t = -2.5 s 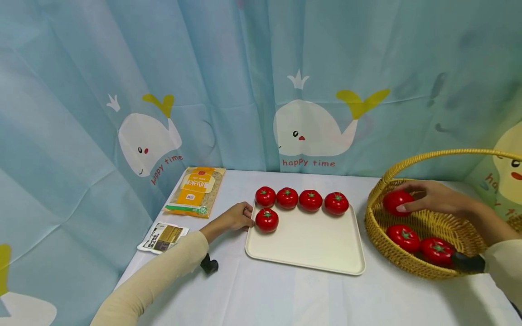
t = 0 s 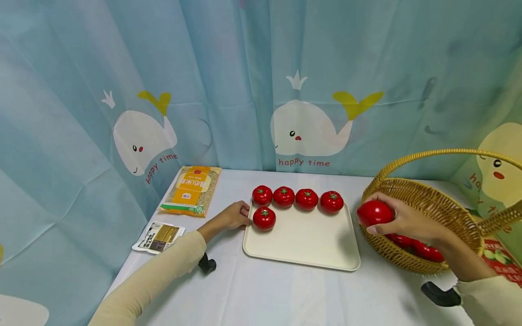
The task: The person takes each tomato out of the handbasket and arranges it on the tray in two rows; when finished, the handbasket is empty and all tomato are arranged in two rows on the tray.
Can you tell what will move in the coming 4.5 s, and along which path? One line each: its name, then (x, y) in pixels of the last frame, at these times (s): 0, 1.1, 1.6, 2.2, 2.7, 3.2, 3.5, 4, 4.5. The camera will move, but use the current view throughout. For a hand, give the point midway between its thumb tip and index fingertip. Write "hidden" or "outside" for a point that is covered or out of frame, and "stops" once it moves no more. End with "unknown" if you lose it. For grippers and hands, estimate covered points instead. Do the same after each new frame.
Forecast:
red tomato: (375, 215) (350, 219) (343, 221) (337, 225) (332, 225) (327, 225) (325, 225) (322, 224) (316, 221)
right hand: (377, 217) (350, 216) (345, 221) (340, 227) (334, 221) (330, 222) (328, 225) (324, 223) (321, 218)

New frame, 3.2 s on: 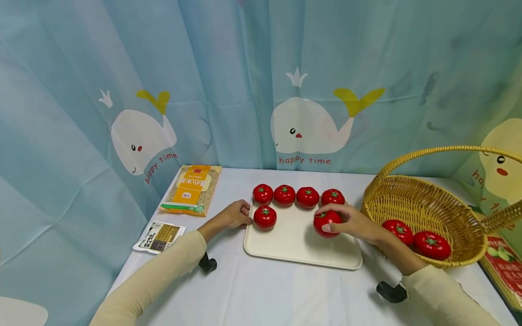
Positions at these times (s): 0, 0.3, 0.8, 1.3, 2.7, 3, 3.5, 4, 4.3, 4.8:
red tomato: (328, 224) (326, 224) (323, 223) (318, 220) (299, 217) (296, 218) (293, 217) stops
right hand: (331, 220) (329, 224) (326, 222) (322, 217) (305, 216) stops

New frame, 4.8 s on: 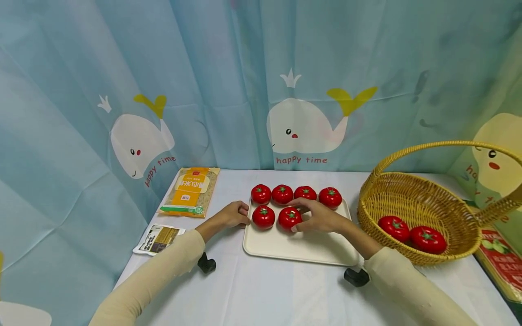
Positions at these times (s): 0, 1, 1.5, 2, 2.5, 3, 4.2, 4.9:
red tomato: (393, 228) (393, 228) (393, 228) (393, 228) (393, 228) (389, 208) stops
right hand: (300, 217) (371, 223) (396, 222) (404, 202) (407, 196) (398, 194) (401, 188) (398, 195)

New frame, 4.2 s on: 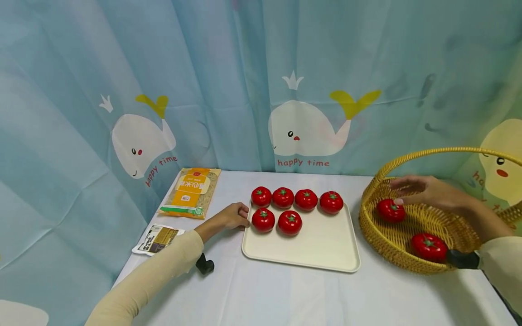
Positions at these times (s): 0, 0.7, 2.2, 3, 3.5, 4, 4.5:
red tomato: (391, 210) (391, 211) (392, 208) (395, 202) (394, 199) (394, 199) (399, 202)
right hand: (404, 193) (401, 200) (400, 207) (404, 199) (402, 197) (403, 195) (407, 197)

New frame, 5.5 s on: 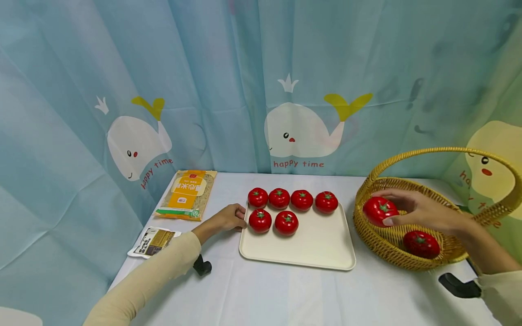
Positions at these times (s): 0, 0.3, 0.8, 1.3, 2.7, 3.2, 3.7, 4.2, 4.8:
red tomato: (380, 212) (370, 213) (358, 211) (349, 208) (319, 217) (315, 221) stops
right hand: (389, 209) (380, 212) (365, 210) (355, 206) (327, 214) (322, 219) (320, 220) (321, 220) (352, 221)

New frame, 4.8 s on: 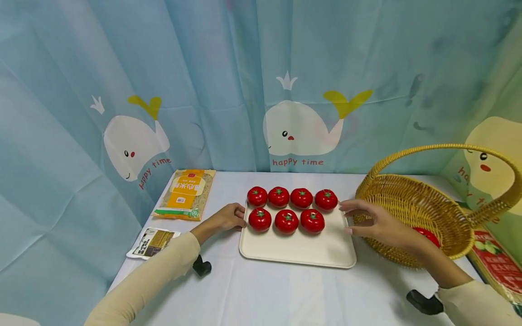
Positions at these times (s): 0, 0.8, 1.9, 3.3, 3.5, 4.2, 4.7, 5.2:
red tomato: (424, 239) (421, 241) (392, 202) (392, 202) (392, 202) (391, 203) (392, 202) (396, 198)
right hand: (352, 219) (422, 213) (422, 189) (403, 185) (401, 186) (393, 196) (394, 199) (398, 195)

